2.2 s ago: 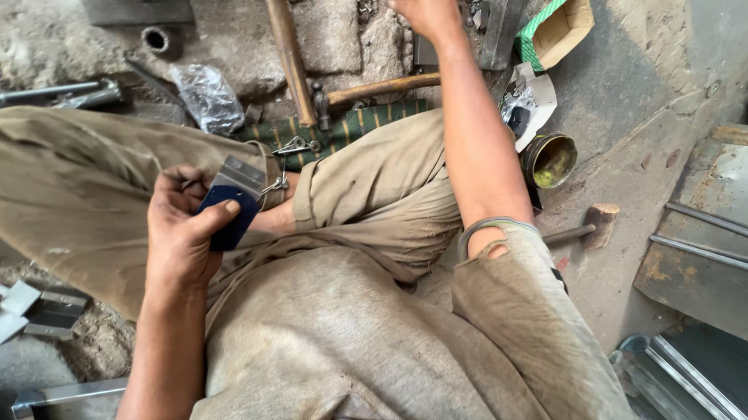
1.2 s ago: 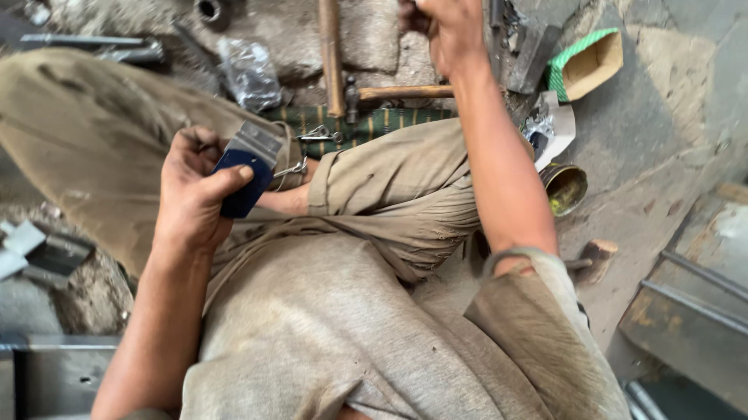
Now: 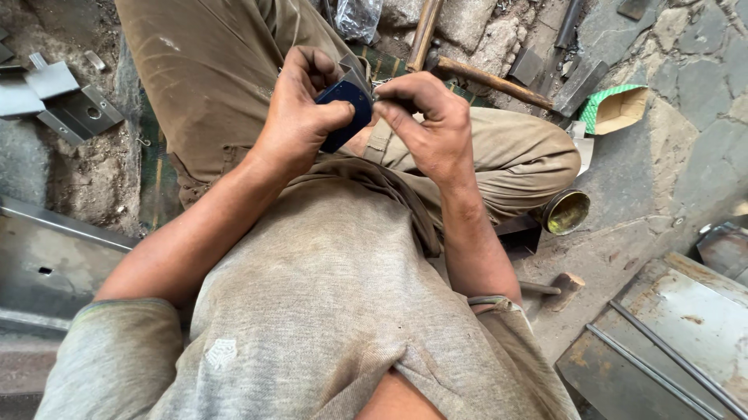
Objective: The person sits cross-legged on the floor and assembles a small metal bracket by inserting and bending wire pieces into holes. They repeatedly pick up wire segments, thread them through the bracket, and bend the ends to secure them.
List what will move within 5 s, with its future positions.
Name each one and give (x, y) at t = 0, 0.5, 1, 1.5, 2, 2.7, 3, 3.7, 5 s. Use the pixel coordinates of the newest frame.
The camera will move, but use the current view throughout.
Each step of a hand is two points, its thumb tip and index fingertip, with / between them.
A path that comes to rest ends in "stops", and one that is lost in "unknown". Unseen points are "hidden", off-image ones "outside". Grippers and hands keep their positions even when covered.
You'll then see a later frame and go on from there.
dark blue lock body with steel bolt: (346, 107) (349, 106) (353, 108) (356, 109) (359, 109) (362, 117) (363, 117) (375, 123) (381, 126)
small silver rivet: (375, 97) (400, 86) (384, 101) (370, 102) (377, 101) hidden hidden hidden hidden
left hand: (347, 108)/(328, 66) (350, 106)/(346, 73) (355, 110)/(344, 65) (359, 108)/(347, 66) (359, 110)/(350, 71) (365, 114)/(357, 77) (370, 116)/(357, 79) (387, 123)/(376, 89) (391, 114)/(374, 91)
right hand: (378, 107)/(381, 92) (401, 97)/(404, 81) (388, 109)/(392, 94) (373, 107)/(373, 90) (381, 113)/(381, 88) (381, 115)/(384, 98) (378, 117)/(385, 100) (387, 129)/(393, 108) (395, 120)/(400, 111)

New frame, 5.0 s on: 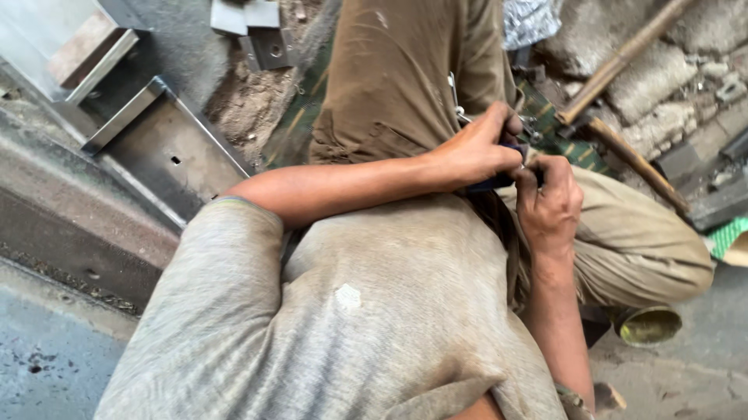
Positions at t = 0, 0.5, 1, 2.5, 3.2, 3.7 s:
dark blue lock body with steel bolt: (505, 166) (509, 142) (491, 139) (565, 89) (494, 110) (448, 87)
bent steel bracket plate: (228, 15) (228, 15) (228, 15) hidden (408, 95) (420, 89)
small silver rivet: hidden hidden hidden hidden (523, 107) (476, 82)
left hand: (521, 159)/(513, 131) (524, 143)/(512, 106) (506, 132)/(497, 98) unknown
right hand: (522, 166)/(533, 161) (528, 143)/(540, 141) (512, 143)/(518, 134) (557, 112)/(551, 97) (487, 127)/(485, 111) (442, 106)/(443, 92)

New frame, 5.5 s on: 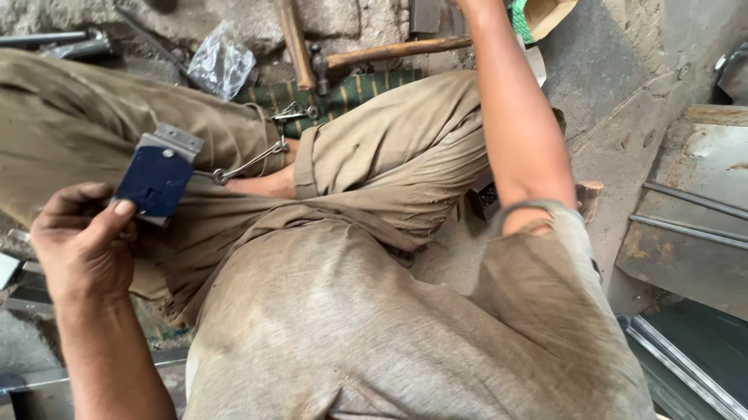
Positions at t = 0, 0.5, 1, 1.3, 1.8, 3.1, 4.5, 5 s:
dark blue lock body with steel bolt: (157, 177) (144, 186) (158, 179) (172, 170) (180, 164) (182, 159) (142, 181) (146, 181)
bent steel bracket plate: (152, 201) (140, 209) (153, 206) (168, 202) (175, 192) (179, 184) (138, 207) (141, 208)
small silver rivet: (168, 153) (152, 163) (167, 155) (185, 146) (192, 138) (191, 135) (152, 155) (155, 156)
small silver rivet: hidden hidden hidden hidden (291, 91) (198, 170) hidden hidden
left hand: (125, 209)/(102, 201) (107, 216)/(84, 214) (127, 208)/(107, 203) (141, 198)/(125, 188) (157, 185)/(138, 169) (161, 177)/(139, 165) (112, 212)/(76, 220) (114, 210)/(82, 221)

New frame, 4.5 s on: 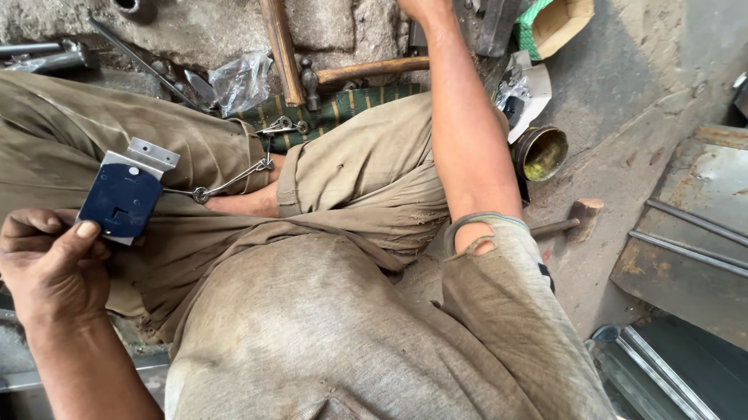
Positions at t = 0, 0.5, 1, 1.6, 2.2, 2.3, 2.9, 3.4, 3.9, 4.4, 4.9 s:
dark blue lock body with steel bolt: (123, 197) (127, 197) (136, 189) (148, 184) (147, 185) (151, 185) (163, 175) (173, 163) (167, 163) (167, 164) (161, 172)
bent steel bracket plate: (118, 224) (121, 226) (132, 220) (143, 219) (144, 219) (145, 217) (158, 210) (174, 190) hidden hidden hidden
small silver rivet: (133, 170) (137, 172) (147, 166) (158, 162) (160, 161) (162, 158) (175, 149) (179, 143) (180, 146) (181, 150) (173, 157)
small silver rivet: hidden hidden hidden hidden hidden hidden (292, 39) (198, 165) (169, 198) (159, 205) (167, 196)
left hand: (90, 231)/(53, 240) (92, 229)/(59, 240) (99, 219)/(68, 227) (112, 216)/(82, 221) (113, 213)/(84, 217) (116, 212)/(86, 212) (133, 198)/(102, 191) (150, 179)/(143, 161) (160, 180)/(140, 163) (156, 180)/(133, 163) (155, 183)/(132, 167)

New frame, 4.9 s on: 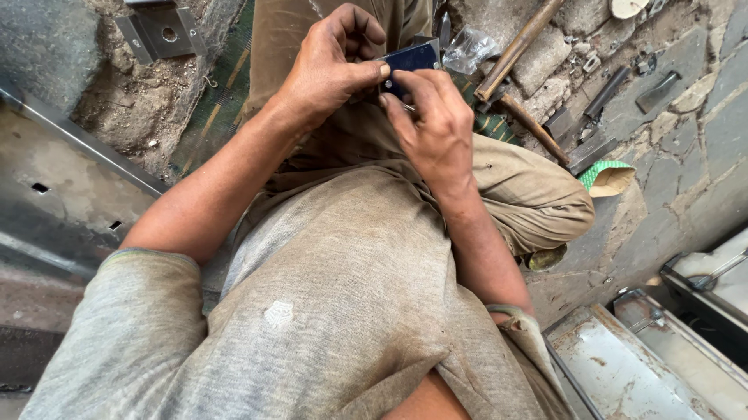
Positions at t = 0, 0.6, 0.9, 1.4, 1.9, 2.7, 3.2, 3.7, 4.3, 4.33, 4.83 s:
dark blue lock body with steel bolt: (409, 65) (417, 62) (415, 58) (407, 55) (400, 61) (348, 54) (324, 8) (323, 8) (339, 14) (339, 15) (335, 4)
small silver rivet: (436, 65) hidden hidden hidden hidden hidden (339, 9) (339, 6) (349, 6) (349, 6) (359, 5)
left hand: (382, 66)/(376, 39) (394, 62)/(385, 37) (392, 61)/(384, 40) (386, 57)/(378, 38) (370, 60)/(363, 44) (293, 42)/(283, 24) outside/(247, 5) outside (286, 3)/outside (288, 3)/outside (297, 2)/outside
right hand: (382, 94)/(398, 77) (393, 90)/(405, 79) (390, 79)/(407, 78) (386, 82)/(397, 76) (376, 85)/(390, 83) (323, 79)/(331, 78) (288, 18)/(297, 6) (293, 20)/(296, 12) (326, 47)/(317, 25) (326, 46)/(316, 24) (303, 31)/(318, 21)

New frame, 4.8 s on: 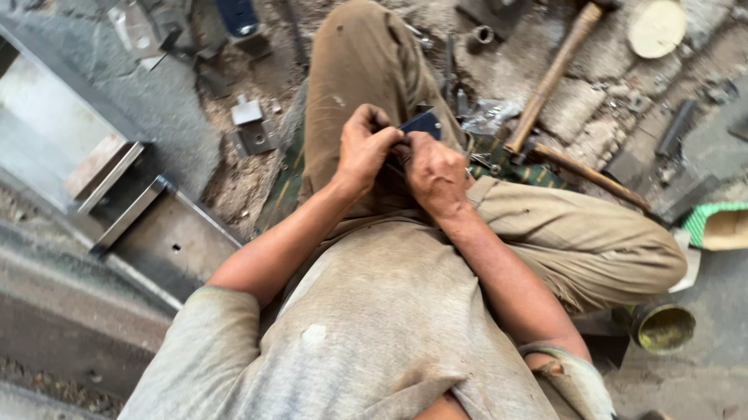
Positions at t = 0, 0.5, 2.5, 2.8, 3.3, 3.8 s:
right hand: (401, 147)/(410, 139) (397, 144)/(406, 140) (633, 192)/(638, 189) (467, 171)/(471, 159) unknown

